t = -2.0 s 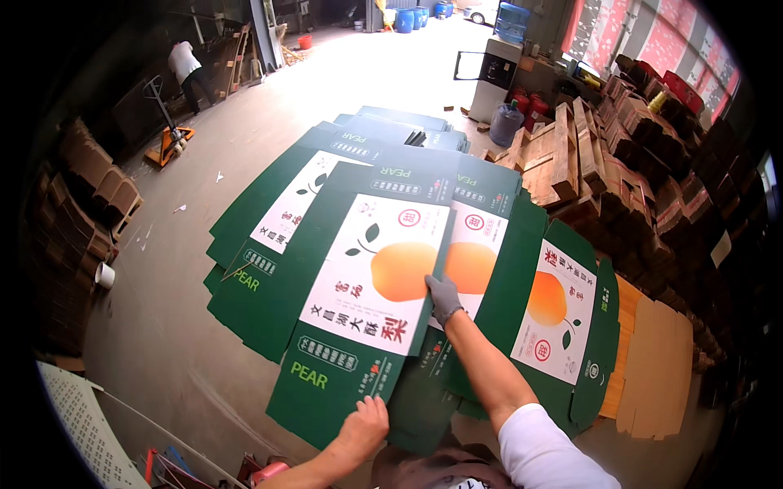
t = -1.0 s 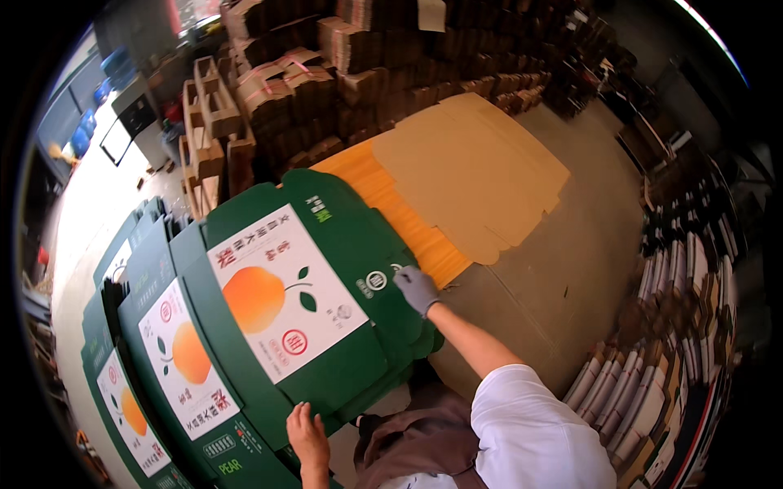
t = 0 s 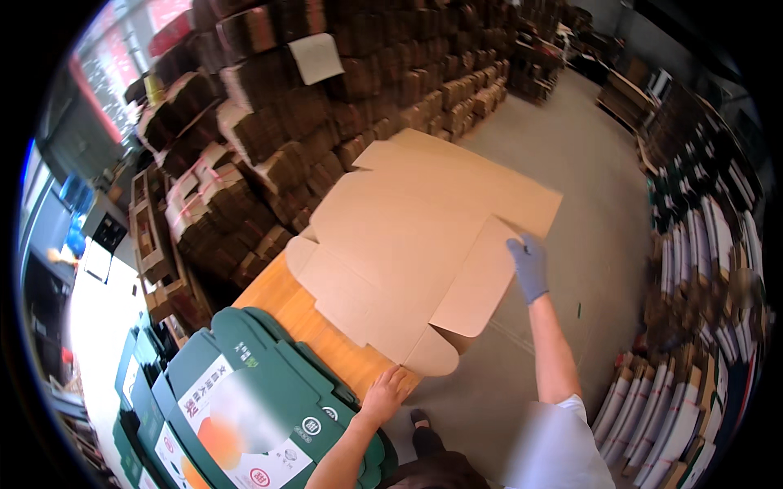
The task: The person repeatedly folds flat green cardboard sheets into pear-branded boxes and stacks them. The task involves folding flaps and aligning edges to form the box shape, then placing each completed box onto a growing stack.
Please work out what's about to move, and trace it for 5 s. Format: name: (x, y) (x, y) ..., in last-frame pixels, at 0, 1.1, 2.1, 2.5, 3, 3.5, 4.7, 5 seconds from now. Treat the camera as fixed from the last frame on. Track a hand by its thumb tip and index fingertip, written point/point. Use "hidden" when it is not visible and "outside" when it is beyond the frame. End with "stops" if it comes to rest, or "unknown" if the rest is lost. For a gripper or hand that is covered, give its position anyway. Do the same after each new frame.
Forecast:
green pear-printed box body sheet: (174, 458) (174, 458) (174, 458) outside outside outside (187, 480) (186, 479)
green and brown box lid sheet: (410, 251) (260, 450) (237, 443) (239, 432) (242, 429) (243, 430) (228, 438) (228, 438)
left hand: (406, 390)/(402, 374) outside outside outside outside outside outside outside
right hand: (510, 243)/(514, 246) (221, 365)/(227, 349) (158, 372)/(163, 361) (154, 368)/(162, 356) (158, 363)/(166, 350) (161, 365)/(169, 352) (176, 378)/(177, 356) (176, 379)/(178, 357)

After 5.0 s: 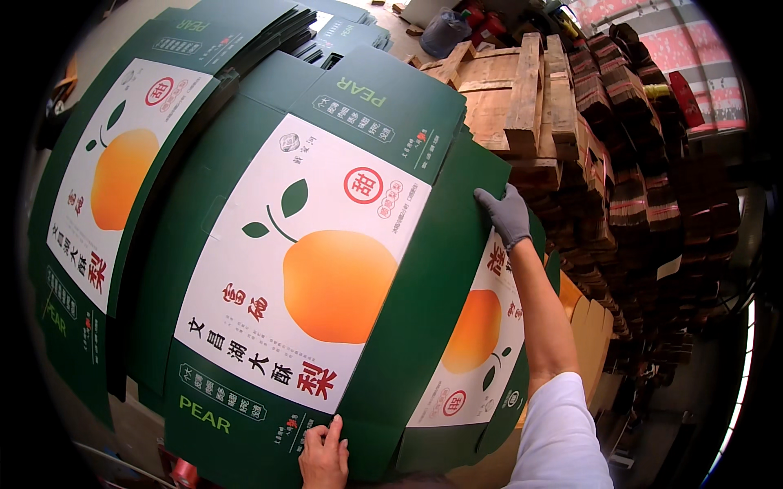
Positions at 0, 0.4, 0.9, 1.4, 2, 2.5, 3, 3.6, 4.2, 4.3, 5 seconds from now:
green pear-printed box body sheet: (296, 253) (295, 254) (297, 252) (297, 249) (292, 262) (265, 276) (265, 276) (265, 276) hidden hidden hidden
green pear-printed box body sheet: (120, 171) (120, 171) (120, 171) (120, 171) (120, 171) (120, 171) (115, 176) (95, 183) (303, 295) (318, 265) (334, 215)
left hand: (345, 444)/(338, 418) (345, 444)/(337, 418) (344, 443)/(338, 416) (346, 443)/(339, 417) (346, 443)/(340, 419) (339, 423)/(327, 410) (127, 355)/(101, 327) (102, 366)/(93, 342) (319, 470)/(314, 453) (308, 453)/(305, 434) (475, 439)/(478, 429)
right hand: (479, 191)/(497, 185) (477, 192)/(494, 185) (461, 198)/(467, 178) (417, 225)/(423, 200) (394, 162)/(414, 135) (293, 349)/(299, 305) (302, 369)/(313, 326) (290, 356)/(308, 311) (394, 326)/(390, 317) (386, 297)/(380, 291) (525, 420)/(525, 423)

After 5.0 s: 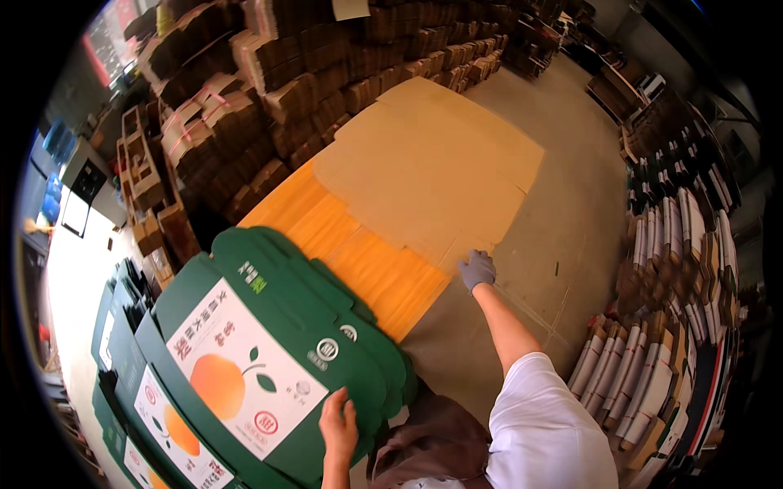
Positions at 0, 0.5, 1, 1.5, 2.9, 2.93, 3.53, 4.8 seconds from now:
green pear-printed box body sheet: (175, 434) (175, 434) (175, 434) (175, 434) (175, 434) (175, 434) (200, 457) (202, 452)
green and brown box lid sheet: (428, 171) (432, 165) (413, 200) (279, 138) (244, 359) (244, 358) (243, 340) (249, 343)
left hand: (345, 404)/(340, 392) (391, 274)/(389, 278) (397, 311)/(395, 314) (190, 385)/(208, 380) outside/(253, 487) (267, 488)/(252, 486) (268, 483)/(246, 477) (272, 483)/(250, 474)
right hand: (458, 261)/(468, 257) (451, 264)/(455, 275) (545, 193)/(534, 194) (107, 298)/(104, 238) (137, 298)/(140, 272) (136, 300)/(140, 276) (132, 303)/(133, 287) (140, 304)/(143, 288)

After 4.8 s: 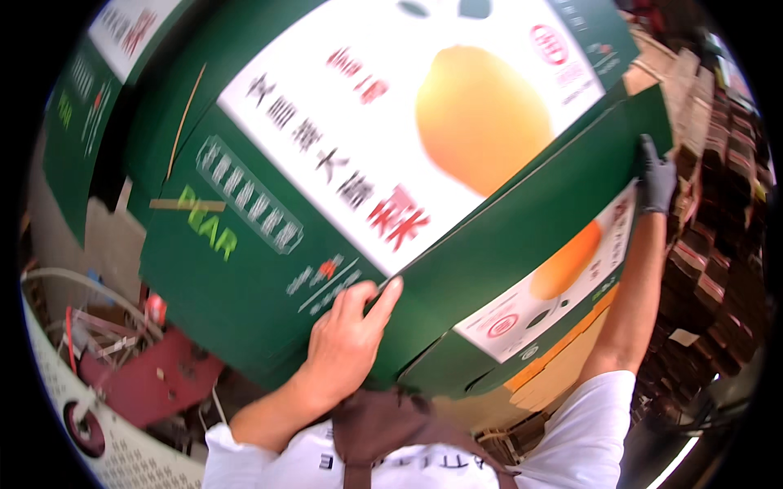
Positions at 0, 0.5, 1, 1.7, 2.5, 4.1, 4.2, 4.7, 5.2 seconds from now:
green pear-printed box body sheet: (404, 122) (453, 65) (459, 64) (463, 61) (474, 59) (468, 49) (472, 46) (430, 87) (430, 87)
green and brown box lid sheet: (548, 269) (539, 251) (538, 250) (538, 247) (541, 249) (555, 248) stops
left hand: (378, 322)/(394, 285) (375, 325)/(385, 288) (371, 324)/(384, 287) (371, 323)/(384, 286) (370, 323)/(383, 285) (374, 326)/(384, 292) (375, 322)/(386, 289) (382, 306)/(387, 275) (312, 249)/(307, 217)
right hand: (646, 136)/(647, 139) (628, 134)/(648, 147) (621, 129)/(643, 142) (618, 125)/(645, 115) (580, 123)/(595, 103) (583, 57)/(597, 56) (574, 59)/(594, 54) (413, 147)/(454, 107) (381, 191)/(418, 148)

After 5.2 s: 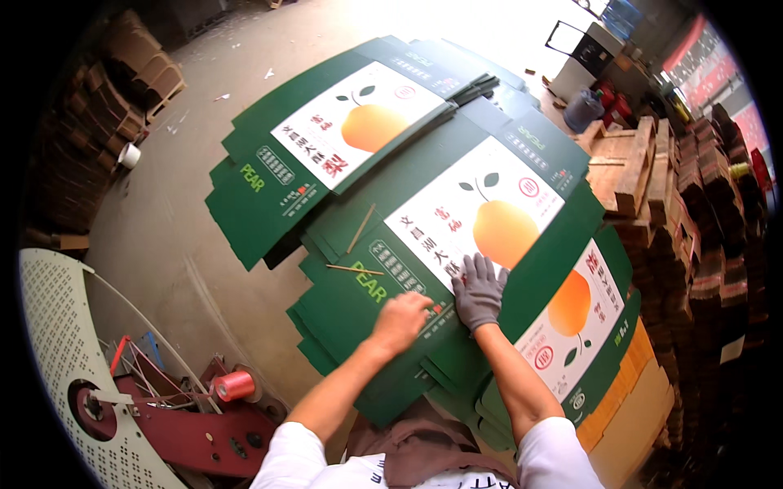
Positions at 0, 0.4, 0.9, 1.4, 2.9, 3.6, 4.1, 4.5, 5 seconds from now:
green pear-printed box body sheet: (351, 122) (347, 128) (364, 181) (466, 243) (479, 223) stops
green and brown box lid sheet: (636, 422) (636, 422) (636, 422) (636, 422) (620, 435) (622, 437) (613, 437) (620, 439) (615, 431)
stack of brown cardboard blanks: hidden hidden hidden hidden (607, 424) (606, 420) (592, 419) (602, 421) (618, 424)
left hand: (419, 308)/(418, 289) (295, 241)/(290, 215) (305, 320)/(310, 297) (399, 376)/(401, 366) (585, 429)/(579, 421) (577, 418)/(576, 414) (554, 418)/(553, 415) (574, 442)/(576, 436) (599, 455)/(601, 447)
right hand: (454, 281)/(470, 258) (452, 286)/(472, 261) (421, 196)/(424, 202) (514, 280)/(511, 279) (588, 477)/(586, 473) (590, 475)/(588, 470) (568, 477)/(566, 472) (555, 488)/(549, 482) outside/(605, 483)

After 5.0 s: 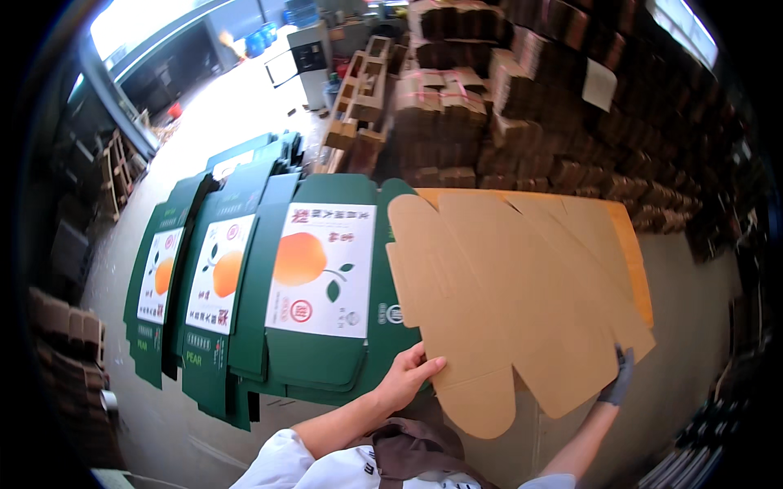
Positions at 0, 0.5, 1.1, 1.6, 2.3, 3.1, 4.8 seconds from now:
green pear-printed box body sheet: (218, 273) (218, 273) (218, 273) (218, 273) (218, 273) (224, 300) (218, 274)
green and brown box lid sheet: (508, 306) (301, 197) (226, 276) (263, 280) (307, 282) (317, 281) (290, 273)
left hand: (443, 359)/(450, 347) (270, 323)/(287, 328) (237, 376)/(237, 375) (239, 376)/(240, 378) (245, 362)/(236, 342) (248, 363)/(242, 341) (246, 362)/(243, 347)
right hand: (631, 350)/(616, 345) (214, 241)/(212, 226) (269, 271)/(282, 258) (286, 192)/(301, 193) (301, 172)/(307, 171) (306, 173)/(314, 173) (305, 196)/(320, 188)

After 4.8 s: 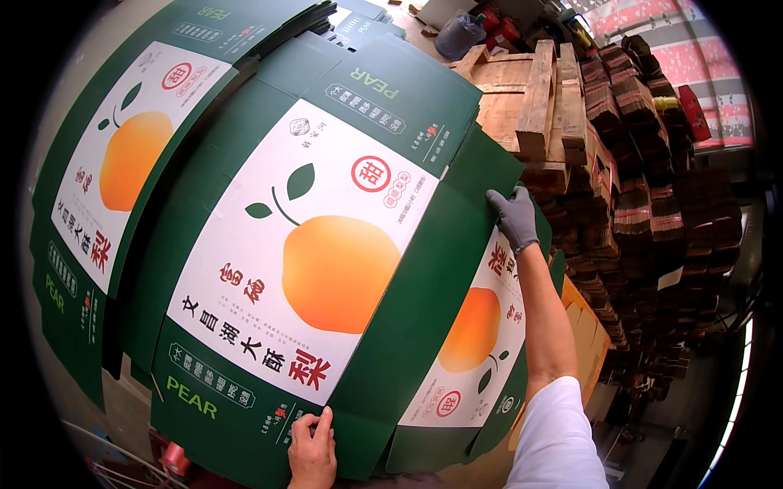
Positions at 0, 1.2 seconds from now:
green pear-printed box body sheet: (300, 247) (310, 230)
left hand: (331, 433)/(329, 410) (388, 321)/(392, 291)
right hand: (490, 193)/(504, 195) (414, 230)/(429, 204)

